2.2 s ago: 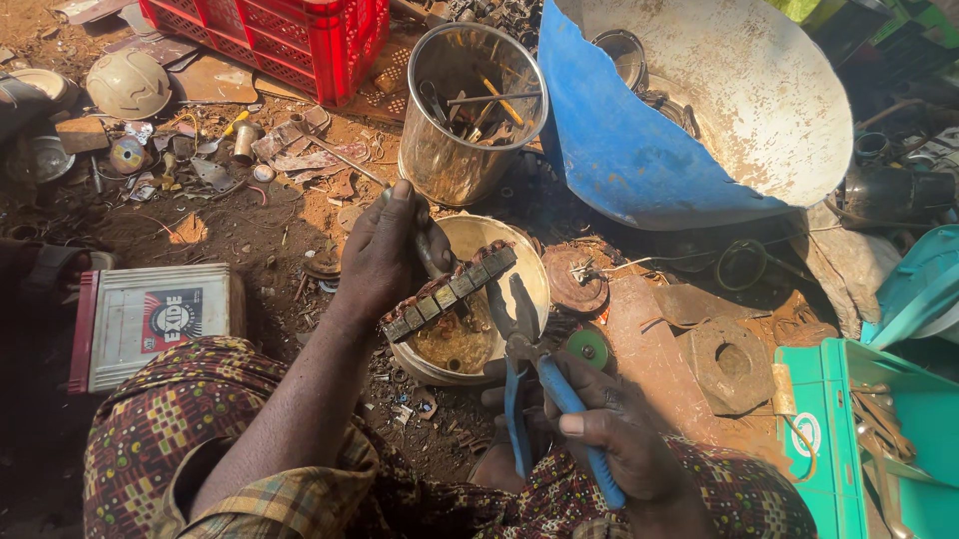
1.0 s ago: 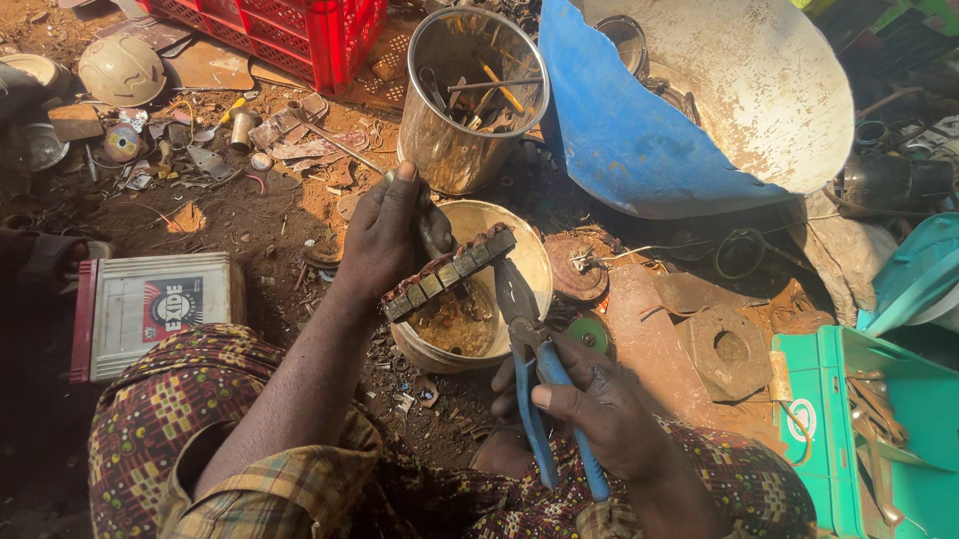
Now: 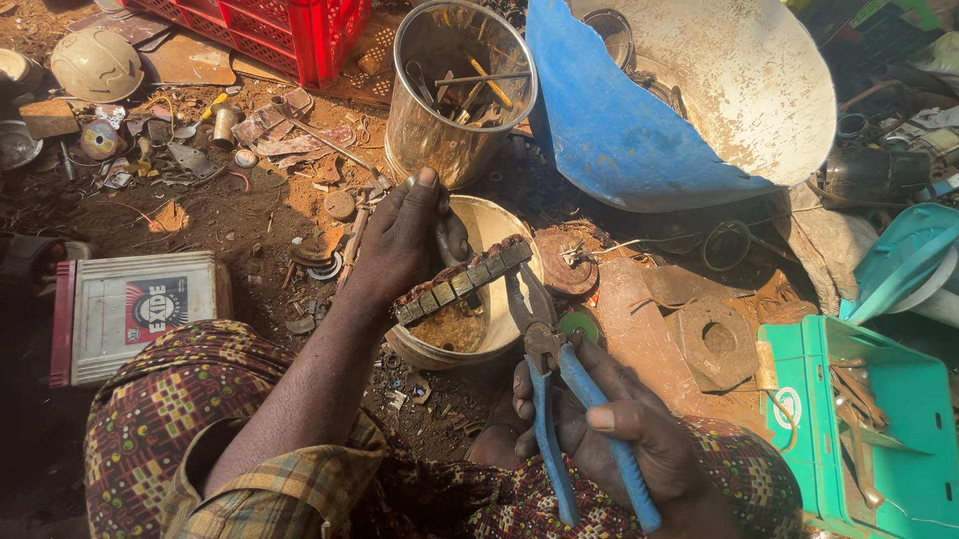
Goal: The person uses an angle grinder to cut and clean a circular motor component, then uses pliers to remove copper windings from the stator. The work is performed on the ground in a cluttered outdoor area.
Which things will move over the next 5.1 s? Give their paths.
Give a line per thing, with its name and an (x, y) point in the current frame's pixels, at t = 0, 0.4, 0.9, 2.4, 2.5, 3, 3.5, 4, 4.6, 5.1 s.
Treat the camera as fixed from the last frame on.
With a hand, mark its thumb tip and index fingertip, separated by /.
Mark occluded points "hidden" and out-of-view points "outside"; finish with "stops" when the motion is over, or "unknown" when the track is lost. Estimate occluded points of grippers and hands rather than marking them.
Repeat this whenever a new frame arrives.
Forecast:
round motor stator with shaft and copper windings: (462, 279) (457, 271) (459, 271) (447, 267) (443, 270) (447, 269) (450, 271) (451, 276) (445, 271) (394, 238)
blue-handled pliers: (548, 356) (532, 350) (553, 341) (539, 321) (531, 326) (526, 344) (528, 336) (527, 333) (544, 329) (534, 322)
left hand: (426, 172)/(448, 204) (420, 167)/(442, 201) (424, 167)/(446, 202) (407, 190)/(421, 218) (409, 187)/(424, 218) (410, 181)/(429, 215) (413, 183)/(430, 218) (418, 181)/(435, 219) (418, 189)/(431, 223) (331, 164)/(351, 184)
right hand: (600, 414)/(535, 340) (566, 428)/(537, 346) (580, 415)/(561, 349) (539, 378)/(533, 347) (537, 384)/(514, 353) (554, 415)/(539, 353) (556, 410)/(528, 348) (557, 404)/(530, 365) (551, 390)/(529, 339) (561, 372)/(566, 333)

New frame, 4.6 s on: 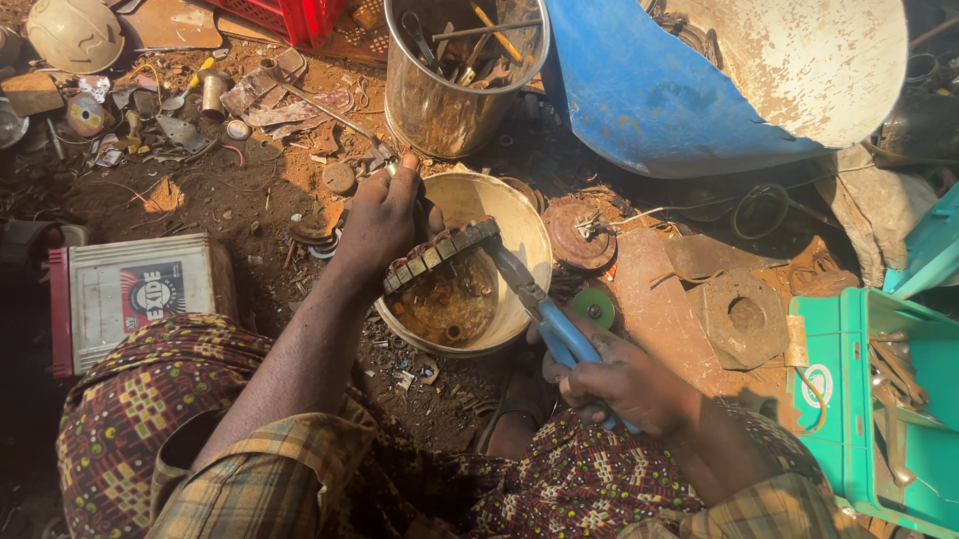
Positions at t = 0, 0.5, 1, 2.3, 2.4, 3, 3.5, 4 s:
round motor stator with shaft and copper windings: (441, 253) (382, 218) (421, 247) (437, 264) (433, 259) (438, 258) (366, 177) (399, 242)
blue-handled pliers: (548, 314) (539, 304) (520, 329) (526, 329) (529, 320) (539, 320) (555, 330) (517, 334)
left hand: (407, 163)/(423, 200) (307, 138)/(331, 159) (362, 159)/(387, 193) (395, 162)/(417, 196) (387, 158)/(413, 191) (400, 158)/(421, 198) (300, 112)/(327, 148) (341, 142)/(366, 171)
right hand: (556, 382)/(533, 324) (567, 359)/(573, 315) (561, 369)/(542, 350) (541, 374)/(517, 313) (536, 367)/(522, 312) (556, 383)/(525, 312) (573, 380)/(549, 329) (537, 365)/(521, 361)

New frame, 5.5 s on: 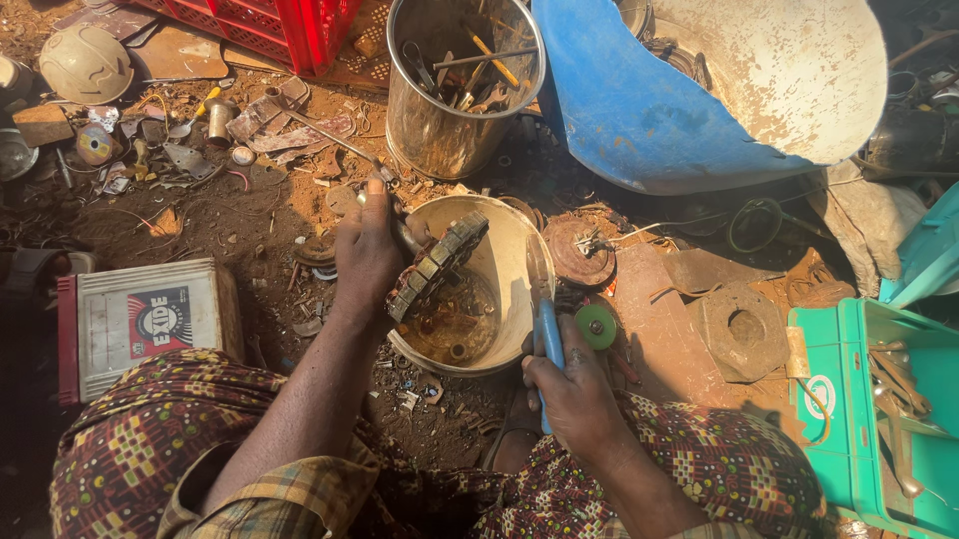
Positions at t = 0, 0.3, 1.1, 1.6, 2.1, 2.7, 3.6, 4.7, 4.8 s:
round motor stator with shaft and copper windings: (437, 265) (436, 263) (478, 270) (476, 276) (473, 268) stops
blue-handled pliers: (545, 319) (527, 322) (544, 226) (532, 228) (530, 328) (529, 335) (540, 331) (541, 331) (549, 326)
left hand: (371, 183)/(406, 204) (369, 176)/(400, 202) (439, 211)/(479, 229) (472, 248)/(486, 250) (463, 249)/(469, 248) (472, 255)/(466, 244) (472, 257)/(463, 241) (486, 254)/(459, 230) (490, 261)/(459, 237)
right hand: (525, 359)/(528, 350) (510, 351)/(513, 340) (501, 259)/(520, 246) (517, 271)/(525, 255) (553, 384)/(538, 356) (558, 392)/(535, 346) (542, 375)/(532, 341) (559, 384)/(530, 336) (559, 384)/(553, 356)

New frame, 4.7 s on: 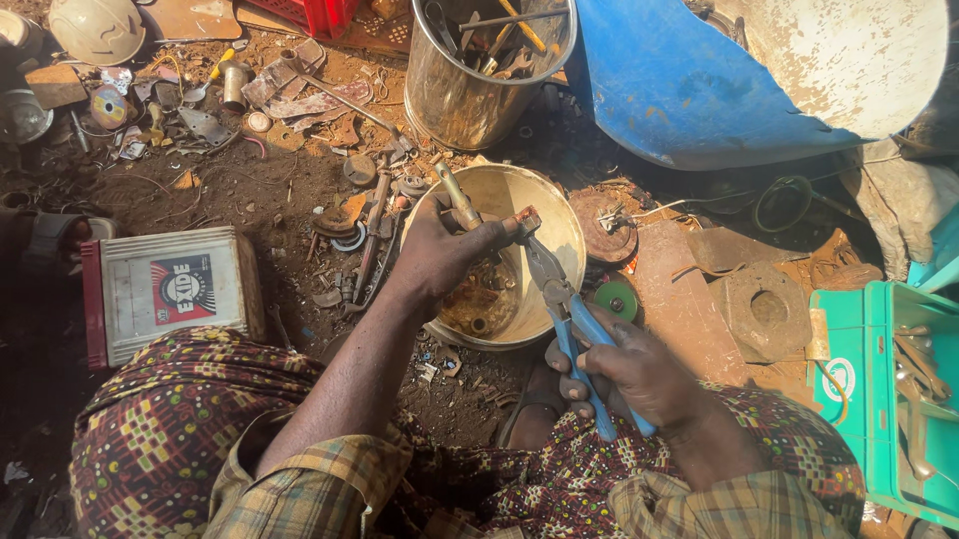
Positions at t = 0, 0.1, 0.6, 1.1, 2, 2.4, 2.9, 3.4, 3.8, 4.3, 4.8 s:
round motor stator with shaft and copper windings: (491, 241) (491, 244) (502, 245) (503, 243) (501, 244) (503, 250) (495, 249) (500, 246) (499, 238) (476, 215) (484, 221)
blue-handled pliers: (563, 308) (568, 303) (560, 316) (553, 318) (566, 320) (557, 332) (560, 325) (564, 334) (567, 339) (576, 316) (578, 301)
left hand: (509, 227)/(479, 201) (512, 234)/(478, 208) (513, 234)/(488, 210) (468, 174)/(486, 187) (468, 177)/(479, 201) (469, 179)/(481, 203) (464, 181)/(471, 203) (467, 182)/(467, 197) (449, 173)/(454, 192) (419, 154)/(445, 167) (428, 163)/(453, 180)
right hand: (581, 363)/(550, 313) (578, 362)/(572, 333) (580, 366)/(548, 313) (554, 369)/(535, 347) (585, 377)/(557, 352) (557, 378)/(543, 353) (574, 373)/(569, 350) (571, 391)/(548, 363) (579, 413)/(546, 381) (581, 349)/(568, 330) (595, 343)/(575, 311)

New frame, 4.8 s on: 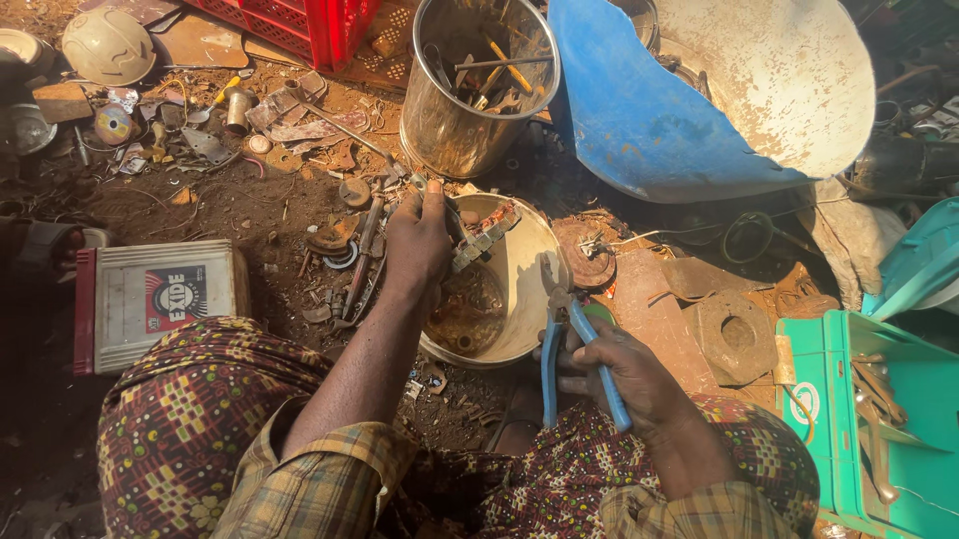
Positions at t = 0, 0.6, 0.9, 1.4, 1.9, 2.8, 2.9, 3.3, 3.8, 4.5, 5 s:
round motor stator with shaft and copper windings: (481, 240) (468, 253) (471, 260) (484, 244) (485, 249) (492, 256) (493, 256) (495, 260) (496, 264) (477, 237) (483, 237)
blue-handled pliers: (565, 314) (541, 307) (538, 307) (544, 310) (545, 314) (547, 321) (548, 322) (543, 321) (550, 329) (541, 337) (533, 344)
left hand: (434, 186)/(454, 202) (414, 205)/(443, 219) (425, 201)/(449, 215) (446, 187)/(466, 208) (445, 192)/(466, 212) (456, 193)/(476, 214) (460, 191)/(478, 213) (463, 199)/(483, 217) (467, 209)/(481, 229) (437, 179)/(457, 197) (443, 182)/(458, 200)
right hand: (580, 353)/(561, 324) (574, 351)/(537, 323) (568, 340)/(531, 320) (548, 333)/(530, 326) (546, 339)/(531, 334) (570, 349)/(536, 327) (566, 349)/(534, 330) (539, 353)/(515, 337) (543, 368)/(547, 352) (551, 362)/(548, 338) (571, 377)/(549, 361)

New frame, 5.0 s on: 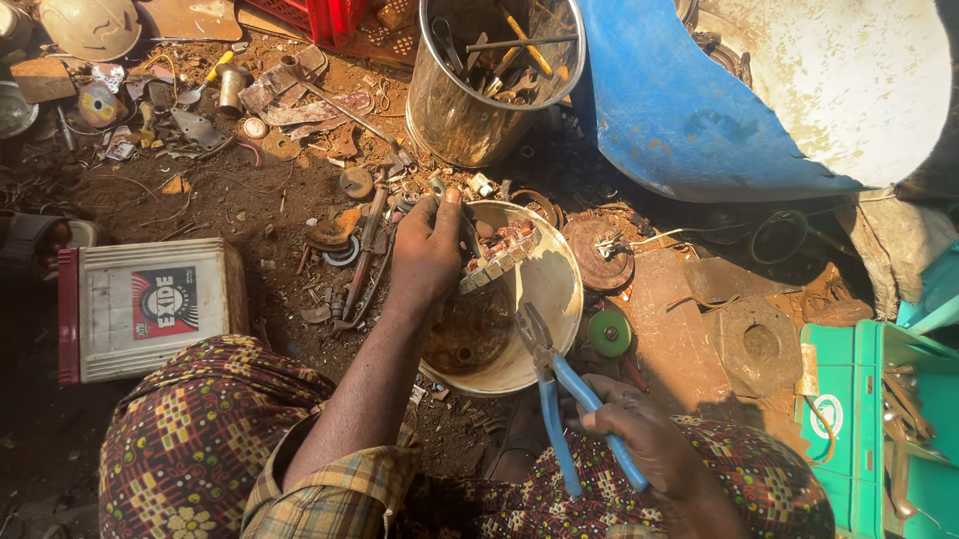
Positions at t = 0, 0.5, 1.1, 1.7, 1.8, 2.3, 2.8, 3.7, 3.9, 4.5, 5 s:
round motor stator with shaft and copper windings: (498, 256) (515, 266) (510, 269) (494, 261) (498, 260) (487, 248) (493, 253) (486, 266) (490, 260) (498, 267) (501, 263)
blue-handled pliers: (550, 373) (602, 274) (572, 264) (588, 256) (576, 249) (575, 258) (594, 247) (557, 249) (554, 321) (549, 338) (548, 343)
left hand: (453, 193)/(470, 211) (468, 202)/(487, 223) (466, 207)/(479, 228) (441, 201)/(465, 216) (443, 202)/(465, 218) (428, 199)/(456, 211) (433, 202)/(465, 214) (444, 216)/(475, 234) (448, 212)/(476, 237) (458, 213)/(484, 239) (463, 209)/(486, 236)
right hand: (591, 417)/(566, 391) (582, 290)/(583, 279) (555, 287)/(551, 287) (556, 281)/(559, 266) (547, 275)/(550, 264) (553, 280)/(549, 268) (563, 277)/(567, 261) (554, 294)/(552, 284) (582, 383)/(558, 345) (574, 397)/(544, 363) (545, 386)/(543, 374)

